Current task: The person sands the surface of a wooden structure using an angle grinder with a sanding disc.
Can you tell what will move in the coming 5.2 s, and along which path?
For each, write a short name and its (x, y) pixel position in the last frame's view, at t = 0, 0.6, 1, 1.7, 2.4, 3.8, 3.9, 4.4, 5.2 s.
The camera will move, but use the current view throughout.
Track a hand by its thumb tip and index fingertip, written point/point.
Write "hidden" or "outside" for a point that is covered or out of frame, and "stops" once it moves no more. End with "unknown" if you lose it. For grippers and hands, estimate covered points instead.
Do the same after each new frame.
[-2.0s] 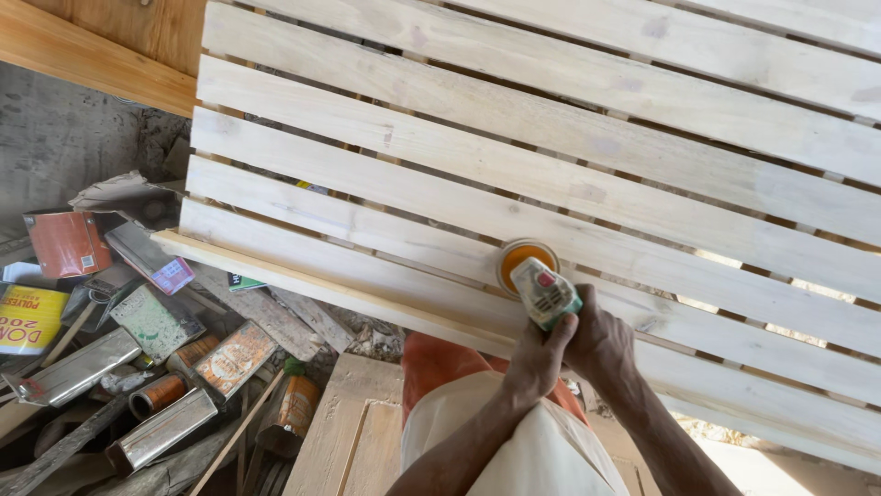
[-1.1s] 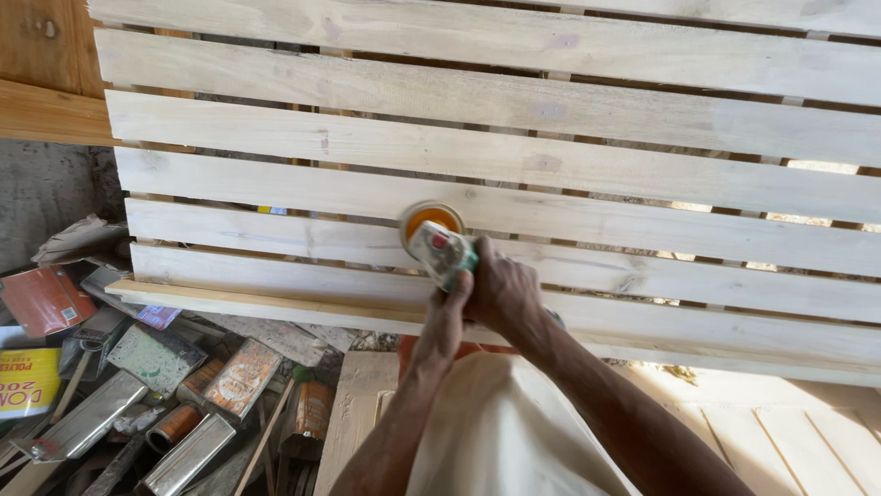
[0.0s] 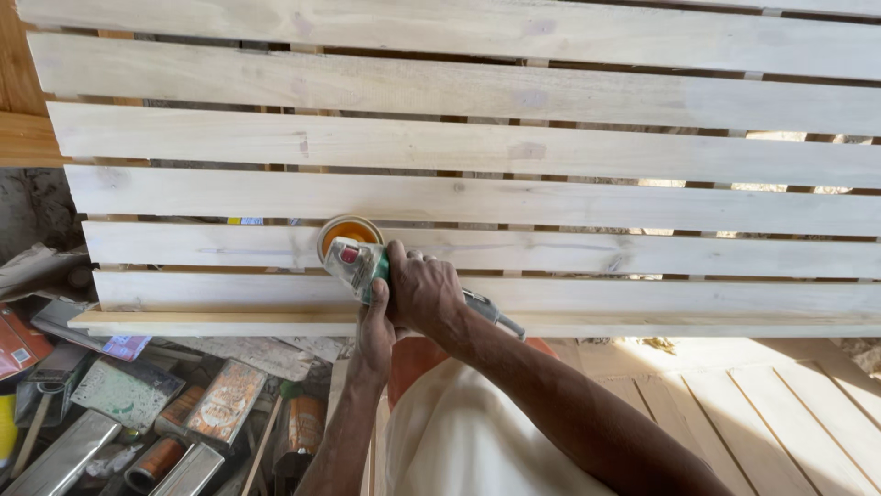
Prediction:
green and grey angle grinder with orange sanding disc: (365, 271) (501, 273) (601, 278) (761, 296) (809, 274) (564, 289) (608, 280) (659, 267) (468, 268)
left hand: (373, 282)/(394, 265) (526, 290)/(520, 274) (635, 295)/(618, 283) (818, 318)/(765, 303) (720, 339)/(695, 312) (621, 305)/(587, 285) (667, 296)/(632, 277) (713, 283)/(676, 258) (498, 277)/(487, 260)
right hand: (381, 293)/(400, 259) (507, 303)/(531, 268) (602, 308)/(628, 272) (744, 324)/(777, 292) (785, 297)/(827, 275) (578, 308)/(592, 283) (614, 301)/(630, 276) (648, 294)/(675, 263) (492, 291)/(501, 258)

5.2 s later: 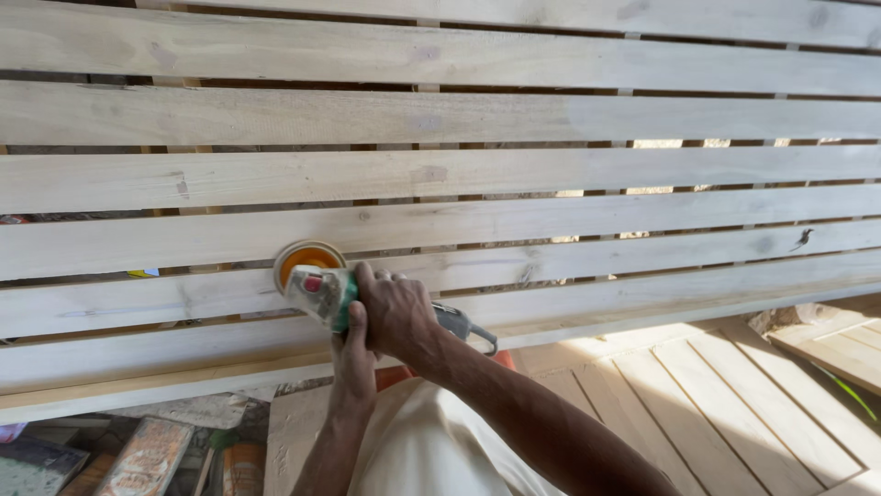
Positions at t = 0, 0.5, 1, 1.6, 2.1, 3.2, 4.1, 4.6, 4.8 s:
green and grey angle grinder with orange sanding disc: (332, 298) (528, 281) (649, 273) (567, 309) (471, 327) outside (218, 369) (426, 319) (478, 322)
left hand: (355, 305)/(358, 285) (564, 289)/(541, 272) (694, 287)/(652, 279) (600, 318)/(577, 315) (483, 351)/(489, 345) outside/(11, 440) (215, 397)/(246, 379) (444, 341)/(422, 316) (499, 345)/(483, 325)
right hand: (363, 318)/(367, 282) (534, 301)/(546, 267) (646, 309)/(661, 265) (581, 346)/(580, 289) (489, 358)/(485, 304) outside (235, 389)/(239, 340) (447, 338)/(453, 297) (498, 340)/(502, 297)

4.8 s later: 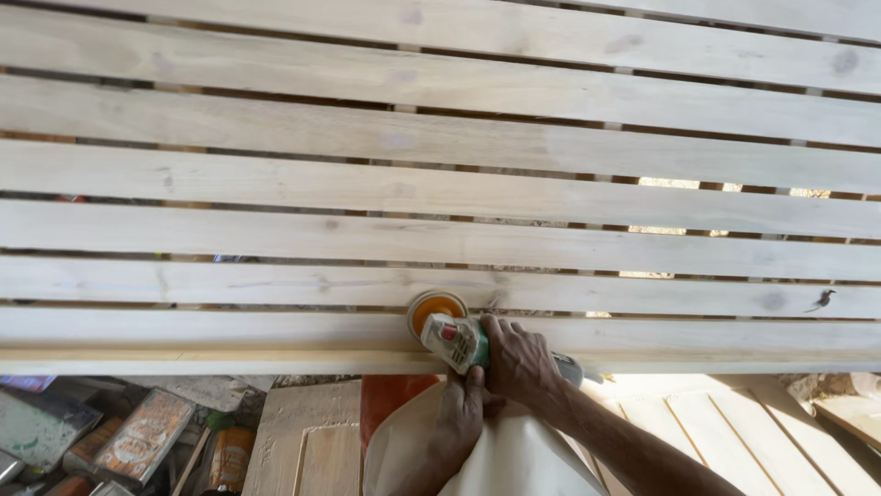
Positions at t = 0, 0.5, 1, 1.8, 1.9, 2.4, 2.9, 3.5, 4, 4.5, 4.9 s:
green and grey angle grinder with orange sanding disc: (463, 344) (583, 327) (614, 260) (772, 276) (758, 273) (696, 282) (832, 289) (632, 266) outside (821, 257) (498, 215)
left hand: (480, 370)/(469, 348) (594, 357)/(583, 354) (520, 276)/(498, 223) (433, 221)/(371, 182) (458, 229)/(402, 182) (505, 213)/(453, 154) (494, 210)/(453, 154) (476, 209)/(438, 159) (457, 210)/(420, 163) (475, 206)/(419, 167) (474, 258)/(462, 238)
right hand: (480, 365)/(488, 323) (576, 355)/(605, 320) (602, 294)/(641, 269) (739, 294)/(759, 287) (727, 292)/(747, 285) (678, 311)/(716, 297) (800, 297)/(813, 286) (623, 296)/(651, 279) (875, 302)/outside (785, 268)/(790, 261) (487, 247)/(527, 224)

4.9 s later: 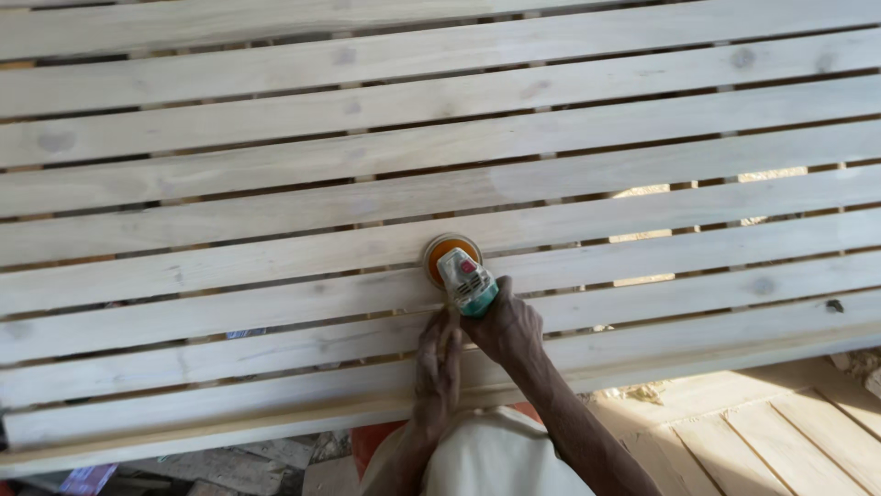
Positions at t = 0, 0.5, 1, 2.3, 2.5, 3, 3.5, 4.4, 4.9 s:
green and grey angle grinder with orange sanding disc: (471, 288) (210, 364) outside outside outside (1, 396) (64, 432) (139, 374) (362, 358)
left hand: (454, 332)/(445, 312) (214, 378)/(244, 359) outside/(58, 382) outside/(65, 391) outside/(34, 414) outside/(64, 388) (57, 451)/(113, 418) (123, 397)/(181, 368) (364, 380)/(383, 359)
right hand: (465, 319)/(499, 292) (215, 398)/(237, 355) (24, 415)/(35, 377) (16, 427)/(32, 392) (24, 451)/(34, 408) (20, 415)/(33, 378) (81, 459)/(86, 413) (145, 416)/(172, 372) (356, 395)/(391, 356)

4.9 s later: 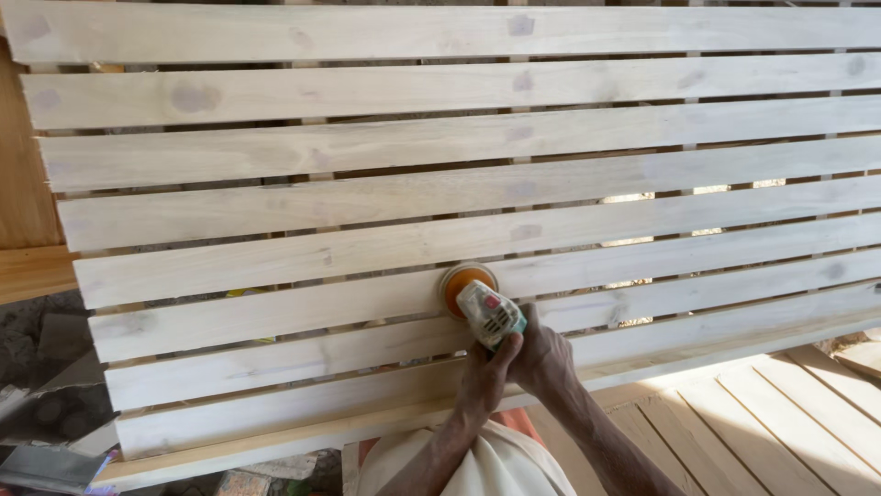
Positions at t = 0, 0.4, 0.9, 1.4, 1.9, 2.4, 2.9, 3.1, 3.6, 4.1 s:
green and grey angle grinder with orange sanding disc: (496, 318) (612, 291) (659, 247) (647, 243) (815, 225) (688, 251) (836, 259) (859, 250) (715, 278) (876, 258)
left hand: (516, 335)/(511, 319) (643, 308)/(620, 296) (692, 255)/(671, 255) (687, 256)/(646, 245) (731, 284)/(700, 245) (555, 254)/(510, 202) (553, 254)/(512, 204) (555, 253)/(513, 203) (538, 255)/(491, 210) (525, 257)/(483, 215)
right hand: (491, 353)/(521, 316) (605, 316)/(630, 302) (641, 261)/(661, 259) (641, 263)/(660, 255) (788, 243)/(796, 234) (686, 273)/(704, 262) (810, 273)/(819, 264) (829, 263)/(831, 255) (710, 306)/(732, 291) (850, 269)/(858, 262)

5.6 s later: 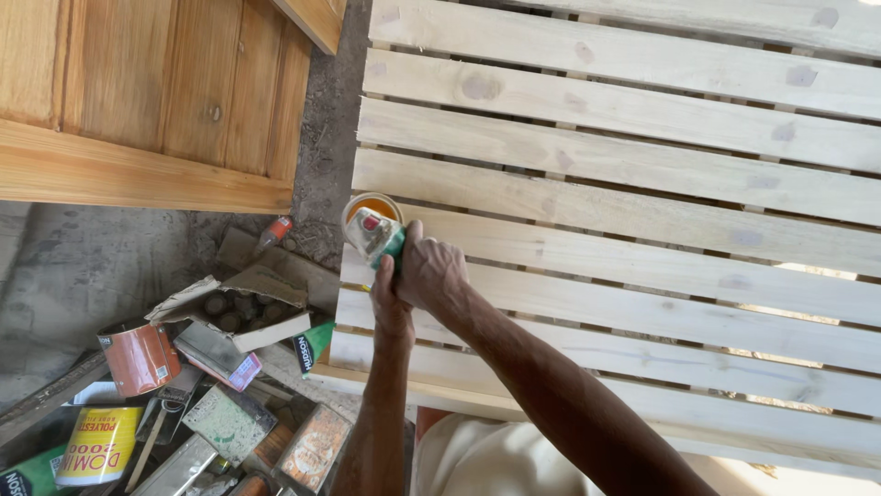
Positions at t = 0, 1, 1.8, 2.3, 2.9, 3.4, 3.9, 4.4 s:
green and grey angle grinder with orange sanding disc: (381, 241) (386, 238) (386, 290) (379, 258) (448, 266) (478, 261) (632, 275) (784, 319)
left hand: (384, 259)/(400, 240) (386, 257)/(403, 243) (390, 308)/(413, 289) (379, 276)/(401, 265) (447, 282)/(459, 269) (482, 284)/(495, 272) (648, 298)/(642, 289) (807, 346)/(775, 337)
right hand: (398, 270)/(419, 244) (398, 263)/(420, 244) (399, 312)/(419, 290) (392, 290)/(412, 262) (449, 297)/(477, 270) (482, 288)/(505, 271) (616, 306)/(659, 290) (760, 347)/(806, 342)

